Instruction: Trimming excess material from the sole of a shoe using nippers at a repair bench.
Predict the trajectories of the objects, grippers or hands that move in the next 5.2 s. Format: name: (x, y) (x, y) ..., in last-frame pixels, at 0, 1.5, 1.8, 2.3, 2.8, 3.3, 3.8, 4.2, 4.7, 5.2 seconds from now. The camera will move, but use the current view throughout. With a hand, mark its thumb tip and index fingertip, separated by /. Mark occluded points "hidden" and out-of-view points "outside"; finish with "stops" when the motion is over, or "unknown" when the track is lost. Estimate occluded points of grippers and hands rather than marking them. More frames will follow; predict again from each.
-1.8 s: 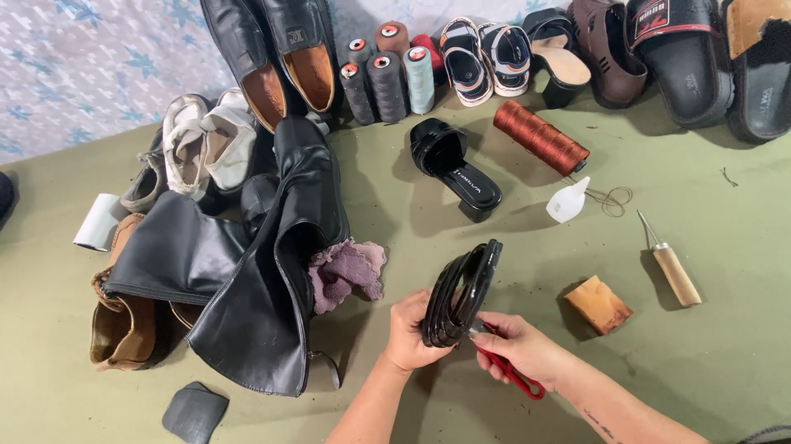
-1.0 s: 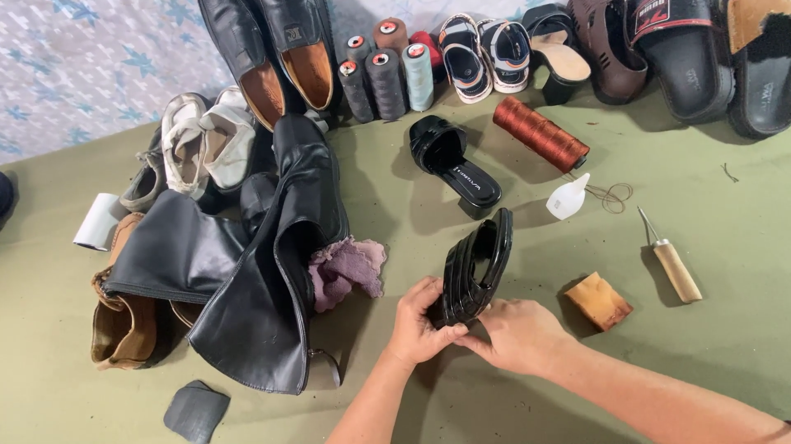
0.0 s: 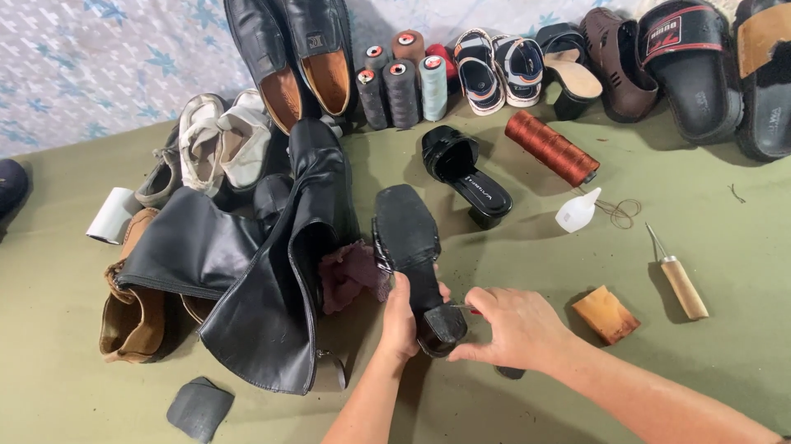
black block-heel sandal: (415, 261) (427, 259) (430, 260) (445, 270) (444, 267) (446, 263) (445, 262) (445, 266) (444, 261) (446, 268)
red-handled nippers: (470, 308) (475, 316) (474, 332) (474, 306) (475, 309) (464, 311) (464, 333) (474, 304) (519, 317) (513, 321)
left hand: (396, 271)/(436, 269) (440, 278)/(420, 259) (440, 277)/(423, 265) (423, 289)/(422, 275) (461, 352)/(443, 294) (467, 347)/(439, 312) (464, 346)/(433, 305) (469, 344)/(438, 299) (457, 332)/(453, 314) (456, 334)/(453, 328)
right hand: (449, 358)/(483, 316) (461, 341)/(495, 321) (463, 340)/(495, 333) (453, 344)/(496, 315) (463, 347)/(489, 312) (458, 341)/(486, 310) (457, 340)/(480, 329) (459, 347)/(494, 306) (503, 325)/(522, 314) (501, 324)/(516, 312)

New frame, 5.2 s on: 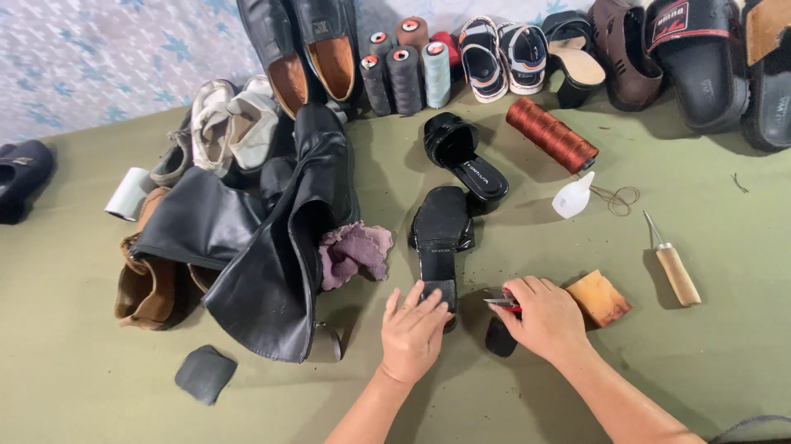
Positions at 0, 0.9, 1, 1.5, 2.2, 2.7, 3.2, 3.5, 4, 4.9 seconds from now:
black block-heel sandal: (440, 249) (443, 258) (440, 259) (441, 244) (431, 259) (432, 254) (432, 261) (436, 258) (429, 260) (428, 268)
left hand: (447, 312)/(445, 307) (445, 326)/(451, 323) (447, 328)/(449, 319) (456, 319)/(451, 280) (447, 336)/(450, 318) (469, 332)/(458, 285) (464, 355)/(447, 310) (473, 335)/(455, 296) (448, 347)/(459, 334) (413, 337)/(413, 316)

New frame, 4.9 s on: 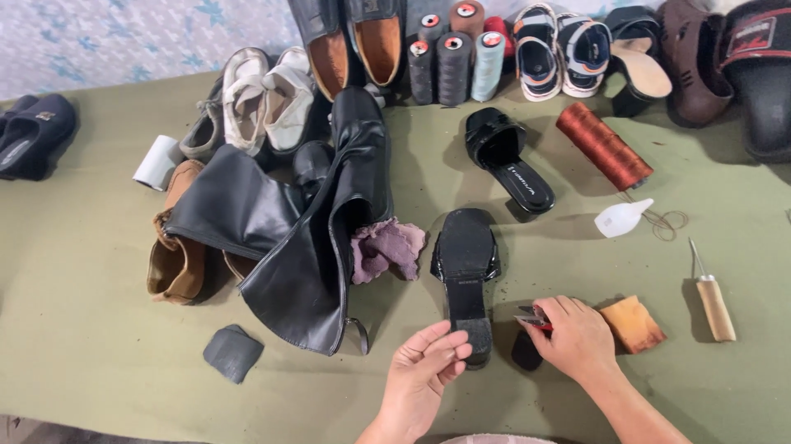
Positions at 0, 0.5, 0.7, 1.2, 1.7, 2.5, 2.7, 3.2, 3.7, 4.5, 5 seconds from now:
red-handled nippers: (539, 321) (537, 319) (536, 319) (538, 318) (538, 320) (501, 320) (503, 325) (489, 321) (490, 337) stops
left hand: (448, 349)/(449, 327) (452, 355)/(453, 347) (428, 339)/(441, 340) (440, 335)/(438, 326) (450, 341)/(445, 321) (476, 353)/(461, 324) (487, 352)/(458, 319) (479, 351)/(458, 318) stops
right hand: (525, 320)/(541, 311) (524, 321)/(538, 308) (525, 321)/(539, 310) (525, 320)/(540, 310) (526, 321)/(540, 311) (511, 330)/(507, 325) (484, 357)/(518, 334) (477, 357)/(510, 327) (480, 357)/(513, 340) stops

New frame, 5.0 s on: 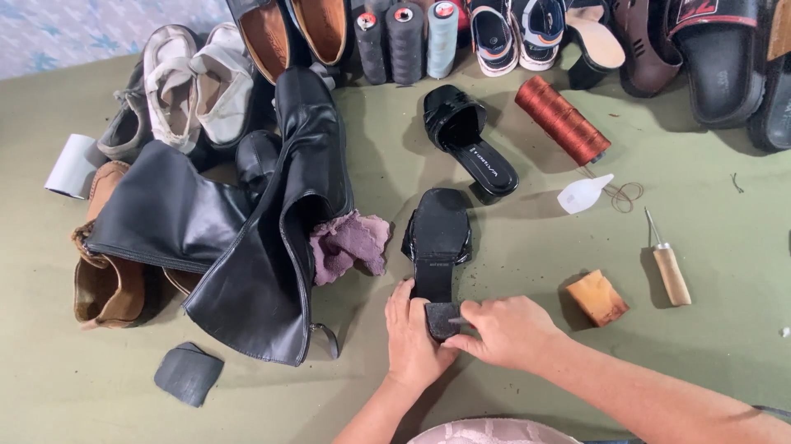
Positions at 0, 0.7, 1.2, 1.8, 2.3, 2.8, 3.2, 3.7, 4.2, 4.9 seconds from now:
black block-heel sandal: (440, 258) (442, 260) (445, 258) (445, 258) (444, 258) (445, 258) (446, 256) (446, 258) (425, 269) (421, 276)
red-handled nippers: (460, 321) (502, 307) (506, 303) (505, 304) (502, 304) (501, 305) (501, 304) (501, 305) (510, 387) (511, 381)
left hand: (450, 335)/(428, 309) (471, 333)/(436, 298) (450, 340)/(459, 327) (456, 349)/(453, 323) (453, 343)/(453, 318) (455, 340)/(453, 317) (459, 337)/(453, 317) (462, 343)/(459, 319) (462, 351)/(430, 302) (472, 354)/(446, 317)
right hand: (451, 342)/(484, 322) (484, 317)/(512, 319) (491, 311)/(516, 313) (491, 313)/(514, 313) (489, 315)/(514, 313) (490, 315)/(511, 311) (489, 315)/(512, 311) (489, 315)/(512, 312) (482, 354)/(484, 366) (481, 348)/(462, 325)

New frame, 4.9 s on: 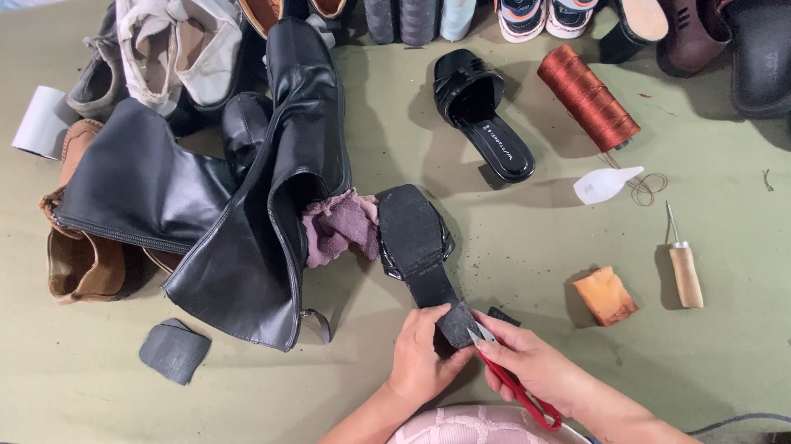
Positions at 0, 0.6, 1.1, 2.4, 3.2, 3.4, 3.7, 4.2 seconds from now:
red-handled nippers: (512, 377) (507, 380) (528, 353) (478, 296) (478, 308) (467, 301) (467, 311) (459, 304)
left hand: (471, 346)/(447, 307) (473, 346)/(448, 307) (477, 344)/(453, 308) (411, 334)/(419, 323) (438, 340)/(417, 328) (462, 348)/(434, 295) stops
right hand: (482, 343)/(463, 315) (481, 341)/(461, 314) (520, 314)/(506, 295) (482, 304)/(477, 302) (464, 324)/(483, 309) (457, 348)/(489, 306) (461, 342)/(491, 306) (452, 357)/(480, 300)

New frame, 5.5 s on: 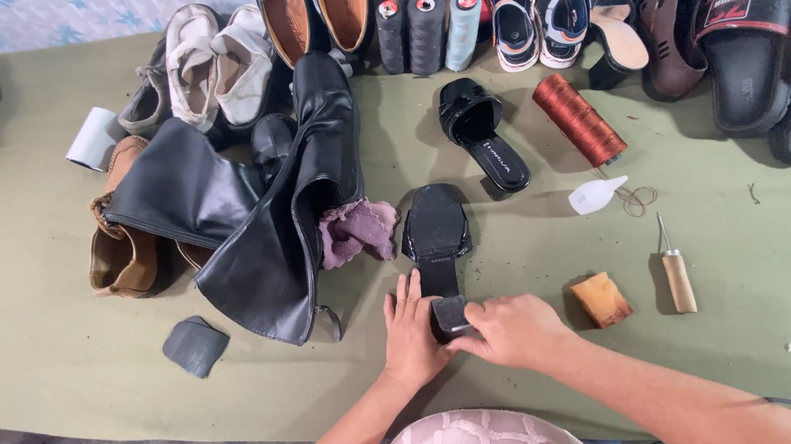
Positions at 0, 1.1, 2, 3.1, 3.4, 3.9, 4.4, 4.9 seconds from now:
red-handled nippers: (463, 328) (457, 333) (492, 299) (459, 334) (456, 299) (455, 332) (451, 308) (475, 310)
left hand: (463, 339)/(439, 302) (458, 340)/(430, 300) (452, 334)/(457, 323) (461, 336)/(432, 301) (468, 338)/(432, 302) (455, 337)/(432, 300) (453, 340)/(432, 305) (464, 336)/(437, 293)
right hand: (454, 343)/(486, 319) (452, 341)/(483, 328) (496, 304)/(489, 298) (456, 340)/(483, 328) (446, 352)/(479, 304) (451, 339)/(479, 323) (442, 341)/(473, 310) (467, 325)/(500, 317)

